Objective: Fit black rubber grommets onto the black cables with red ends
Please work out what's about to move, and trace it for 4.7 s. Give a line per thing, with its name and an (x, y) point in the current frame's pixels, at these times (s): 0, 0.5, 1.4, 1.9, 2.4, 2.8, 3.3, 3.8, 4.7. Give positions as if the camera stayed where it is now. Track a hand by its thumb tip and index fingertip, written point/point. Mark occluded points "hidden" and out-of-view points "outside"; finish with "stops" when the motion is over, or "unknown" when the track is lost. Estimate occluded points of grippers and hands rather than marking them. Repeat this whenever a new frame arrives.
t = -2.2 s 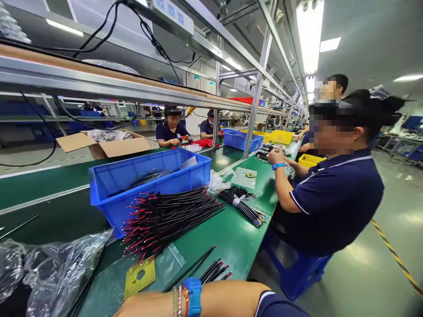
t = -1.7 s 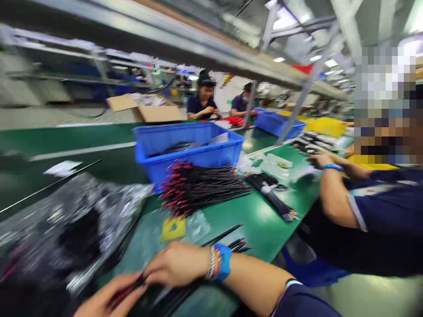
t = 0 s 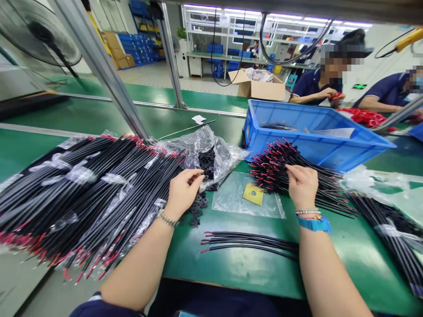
black cable with red ends: hidden hidden (276, 226) (295, 221) (289, 222) (277, 219) (273, 222) (270, 226) (313, 181)
black rubber grommet: hidden hidden (209, 186) (213, 191) (222, 195) (225, 197) (231, 209) (235, 214) (287, 169)
left hand: (202, 178)/(204, 174) (203, 196)/(201, 196) (208, 191)/(214, 185) (214, 194)/(221, 190) (226, 200)/(225, 191) (228, 203)/(226, 193) (230, 210)/(236, 208) (236, 218)/(240, 215) (210, 186)/(214, 179)
right hand: (293, 171)/(287, 167) (230, 231)/(228, 232) (243, 211)/(237, 211) (254, 198)/(247, 197) (253, 201)/(245, 199) (249, 206)/(243, 205) (242, 211)/(238, 213) (237, 214)/(238, 224) (290, 175)/(283, 168)

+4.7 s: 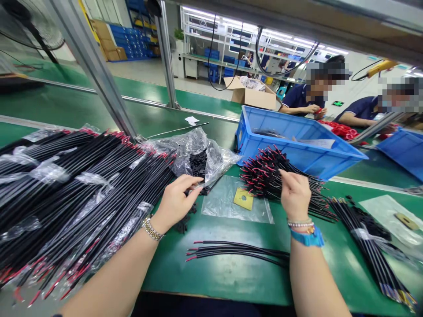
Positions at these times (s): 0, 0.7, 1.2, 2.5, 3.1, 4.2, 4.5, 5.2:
black cable with red ends: hidden hidden (281, 225) (272, 224) (264, 231) (286, 203) (297, 193) hidden
black rubber grommet: hidden (198, 205) (202, 197) (217, 200) (221, 214) (255, 191) (270, 183) hidden
left hand: (201, 189)/(205, 182) (195, 209)/(196, 207) (205, 200)/(210, 193) (221, 207)/(217, 201) (224, 218)/(224, 216) (208, 196)/(211, 190) (198, 192)/(201, 193) (195, 208)/(196, 211)
right hand: (280, 180)/(273, 173) (219, 247)/(217, 246) (248, 202)/(239, 199) (239, 209)/(232, 209) (230, 215)/(225, 221) (260, 194)/(253, 189) (277, 185)/(272, 182) (215, 250)/(217, 251)

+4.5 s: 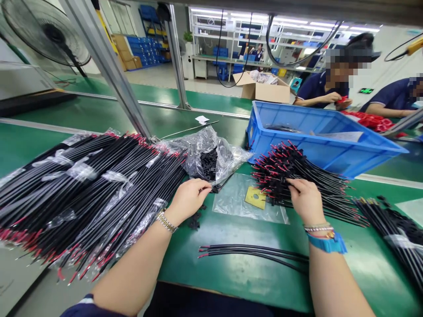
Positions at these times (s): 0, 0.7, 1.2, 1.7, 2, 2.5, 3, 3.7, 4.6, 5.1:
black cable with red ends: hidden hidden (293, 227) (294, 227) (286, 225) (269, 221) (270, 227) (309, 192) hidden hidden
black cable with red ends: hidden hidden hidden hidden hidden hidden hidden hidden (262, 256) (293, 224)
black rubber grommet: hidden hidden (214, 195) (224, 197) (226, 196) (231, 206) (235, 216) (282, 182) hidden hidden
left hand: (210, 190)/(212, 191) (207, 206)/(207, 208) (214, 199)/(216, 198) (224, 199)/(227, 196) (227, 200)/(227, 192) (234, 212)/(234, 206) (236, 221)/(237, 218) (206, 185)/(207, 185) (213, 194)/(216, 189) (216, 192)/(219, 185)
right hand: (292, 184)/(287, 180) (227, 248)/(229, 250) (257, 202)/(248, 199) (256, 201)/(250, 199) (253, 206)/(246, 203) (245, 213)/(239, 211) (238, 217)/(237, 226) (287, 189)/(281, 184) (229, 248)/(232, 252) (260, 201)/(253, 200)

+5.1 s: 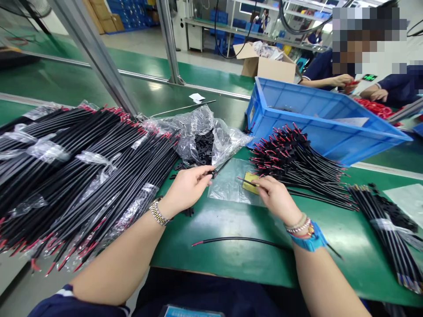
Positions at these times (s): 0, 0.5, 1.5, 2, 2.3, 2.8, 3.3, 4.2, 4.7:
black cable with red ends: (291, 210) (289, 208) (270, 204) (270, 214) (269, 215) (273, 205) (314, 181) hidden hidden
black cable with red ends: (251, 240) (251, 240) (251, 240) (251, 240) (251, 240) (251, 240) (251, 240) (288, 216) (297, 218)
black rubber grommet: (212, 173) (220, 181) (227, 191) (230, 198) (232, 201) (238, 198) (287, 170) hidden hidden
left hand: (212, 177)/(215, 169) (222, 184)/(223, 177) (231, 196)/(228, 188) (232, 202)/(235, 198) (235, 206)/(236, 204) (228, 192)/(223, 203) (209, 176)/(212, 174) (216, 181)/(220, 176) (219, 183)/(222, 178)
right hand: (258, 187)/(250, 185) (256, 185)/(249, 183) (247, 199)/(240, 195) (239, 198)/(237, 209) (235, 200)/(234, 211) (245, 200)/(239, 200) (294, 171)/(289, 168) (254, 189)/(247, 187) (255, 185)/(249, 185)

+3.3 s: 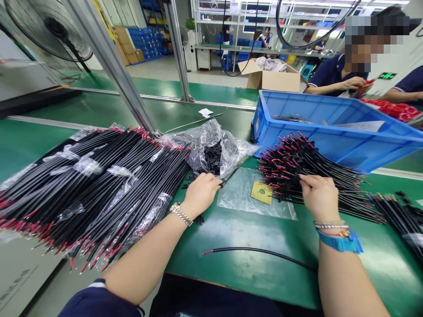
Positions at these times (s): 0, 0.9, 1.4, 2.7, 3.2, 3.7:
black cable with red ends: (262, 251) (300, 226) (311, 229) (285, 221) (282, 230) (277, 228)
black rubber grommet: hidden (223, 185) (226, 187) (236, 199) (239, 211) (241, 211)
left hand: (219, 185)/(221, 183) (225, 189)/(229, 184) (228, 191)/(231, 186) (238, 205)/(238, 200) (242, 213)/(245, 214) (240, 216)/(243, 212)
right hand: (304, 178)/(300, 176) (263, 197)/(256, 196) (264, 194)/(258, 193) (248, 205)/(243, 205) (242, 213)/(239, 217) (244, 214)/(241, 219)

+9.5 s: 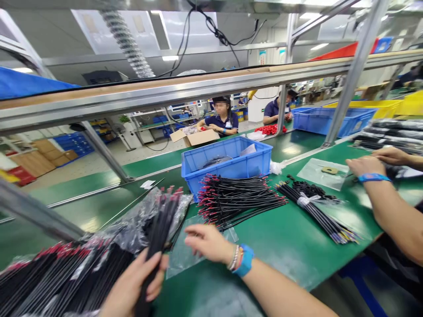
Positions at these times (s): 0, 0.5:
bunch of black cables with red ends: (155, 255) (186, 258)
left hand: (167, 252)/(171, 251) (195, 251)/(197, 248)
right hand: (184, 243)/(181, 236) (195, 227)/(195, 230)

